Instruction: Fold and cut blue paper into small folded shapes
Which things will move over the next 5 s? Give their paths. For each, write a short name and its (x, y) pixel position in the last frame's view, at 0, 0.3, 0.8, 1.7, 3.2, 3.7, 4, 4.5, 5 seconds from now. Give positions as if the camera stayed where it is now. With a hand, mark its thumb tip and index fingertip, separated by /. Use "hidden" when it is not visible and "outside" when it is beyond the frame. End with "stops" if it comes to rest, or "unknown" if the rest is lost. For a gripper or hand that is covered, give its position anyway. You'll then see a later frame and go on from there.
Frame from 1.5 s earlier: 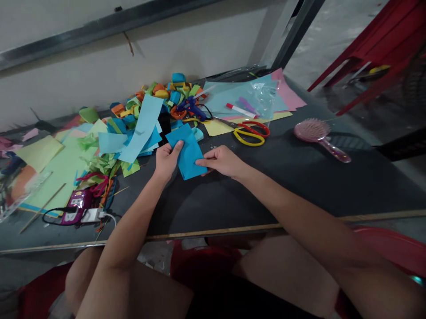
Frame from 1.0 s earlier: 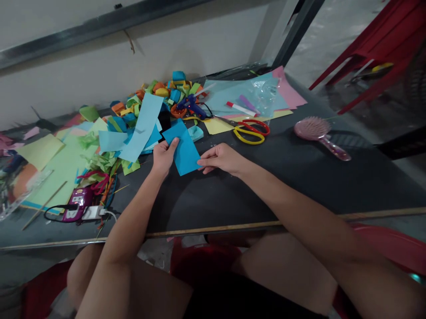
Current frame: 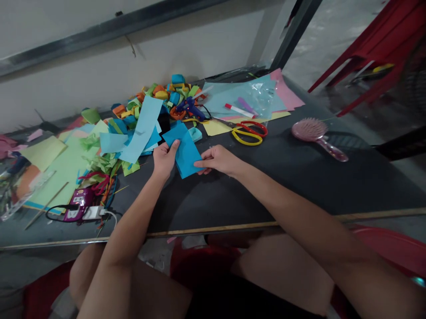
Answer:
bright blue folded paper: (185, 151) (187, 140) (187, 137) (190, 141) (199, 145) (200, 158) (198, 160) (201, 164) (201, 165)
left hand: (178, 139)/(166, 155) (195, 151)/(190, 157) (196, 156)/(194, 156) (200, 163)/(195, 164) (200, 169)/(196, 164) (198, 156)/(188, 167) (189, 146)/(187, 151) (193, 149)/(189, 152) (195, 151)/(190, 152)
right hand: (191, 169)/(195, 168) (193, 160)/(198, 161) (196, 152)/(200, 154) (198, 151)/(203, 156) (207, 138)/(210, 140) (202, 144)/(203, 146) (200, 146)/(201, 147) (205, 141)/(219, 155) (204, 143)/(203, 148)

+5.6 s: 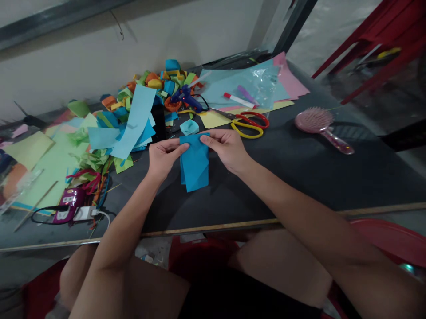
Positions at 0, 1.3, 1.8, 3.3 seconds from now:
bright blue folded paper: (195, 162) (193, 164) (196, 181) (185, 162)
left hand: (188, 146)/(185, 144) (185, 140)/(183, 138) (193, 150)/(194, 151) (169, 132)/(170, 136)
right hand: (200, 137)/(195, 138) (196, 140)/(202, 153) (189, 157)/(204, 165) (184, 159)/(206, 166)

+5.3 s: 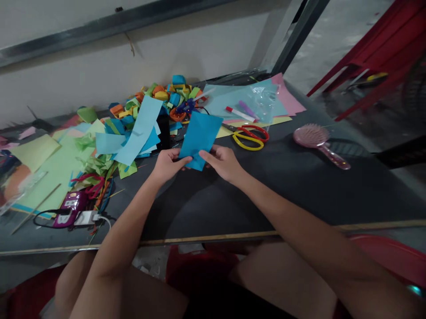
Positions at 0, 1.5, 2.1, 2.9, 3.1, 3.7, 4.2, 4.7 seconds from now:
bright blue folded paper: (200, 140) (198, 145) (194, 144) (200, 147) (201, 147) (197, 144) (197, 144) (196, 168)
left hand: (194, 158)/(192, 158) (184, 148)/(180, 153) (180, 146)/(174, 157) (170, 144)/(173, 150) (171, 146)/(176, 150) (176, 143)/(170, 147) (177, 143)/(171, 147) (188, 151)/(184, 143)

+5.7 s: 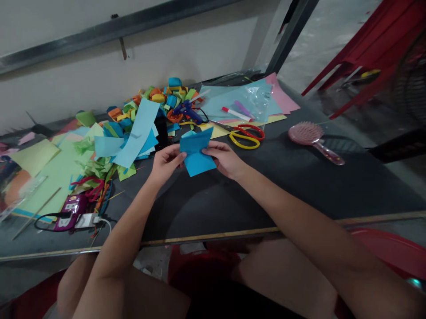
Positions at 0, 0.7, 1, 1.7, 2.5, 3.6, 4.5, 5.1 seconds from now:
bright blue folded paper: (197, 152) (193, 151) (196, 145) (198, 142) (191, 144) (196, 162) (194, 155) (198, 166)
left hand: (187, 153)/(187, 147) (183, 149)/(181, 152) (190, 153)/(188, 160) (189, 151)/(187, 159) (183, 145)/(181, 157) (190, 154)/(184, 163) (190, 155)/(191, 157) (187, 158)/(190, 158)
right hand: (200, 151)/(195, 148) (196, 152)/(196, 155) (198, 147)/(199, 152) (200, 142)/(204, 159) (194, 155)/(198, 165) (196, 153)/(204, 161) (193, 159)/(194, 162) (203, 157)/(195, 159)

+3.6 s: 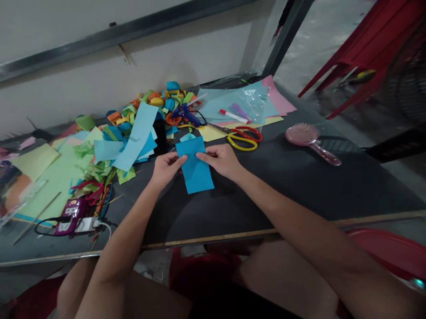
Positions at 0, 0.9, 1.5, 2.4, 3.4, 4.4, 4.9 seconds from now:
bright blue folded paper: (195, 165) (193, 158) (197, 169) (194, 161) (198, 168) (194, 156) (191, 155)
left hand: (189, 157)/(183, 166) (189, 158)/(190, 160) (186, 161)/(189, 161) (187, 158)/(187, 159) (189, 159)/(191, 159) (185, 161)/(191, 158) (181, 160)/(188, 156)
right hand: (195, 156)/(203, 164) (192, 162)/(193, 165) (201, 160)/(194, 162) (193, 158)/(194, 157) (199, 152)/(198, 154) (200, 154)/(202, 154) (201, 157)/(204, 160)

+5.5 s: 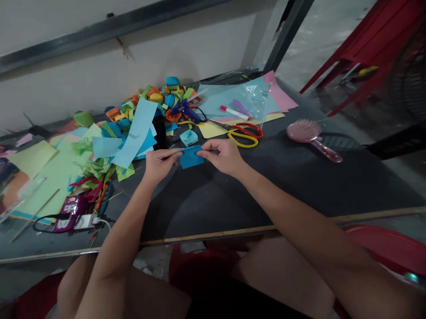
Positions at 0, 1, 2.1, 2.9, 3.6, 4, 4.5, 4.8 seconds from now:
bright blue folded paper: (191, 157) (186, 156) (188, 159) (175, 147) (166, 142) (149, 137) (157, 141) (158, 140)
scissors with red and yellow handles: (234, 129) (234, 129) (234, 129) (232, 130) (227, 139) (190, 156) stops
left hand: (181, 153)/(184, 150) (186, 154)/(183, 166) (184, 149)/(176, 163) (184, 148)/(181, 150) (171, 143)/(171, 143) (153, 136)/(153, 139) (164, 139)/(162, 144) (164, 139)/(163, 139)
right hand: (196, 152)/(198, 155) (199, 146)/(197, 152) (193, 156)/(197, 160) (223, 132)/(220, 131) (219, 145)/(228, 149) (184, 169)/(196, 166) (184, 172)/(196, 169) (185, 174)/(198, 169)

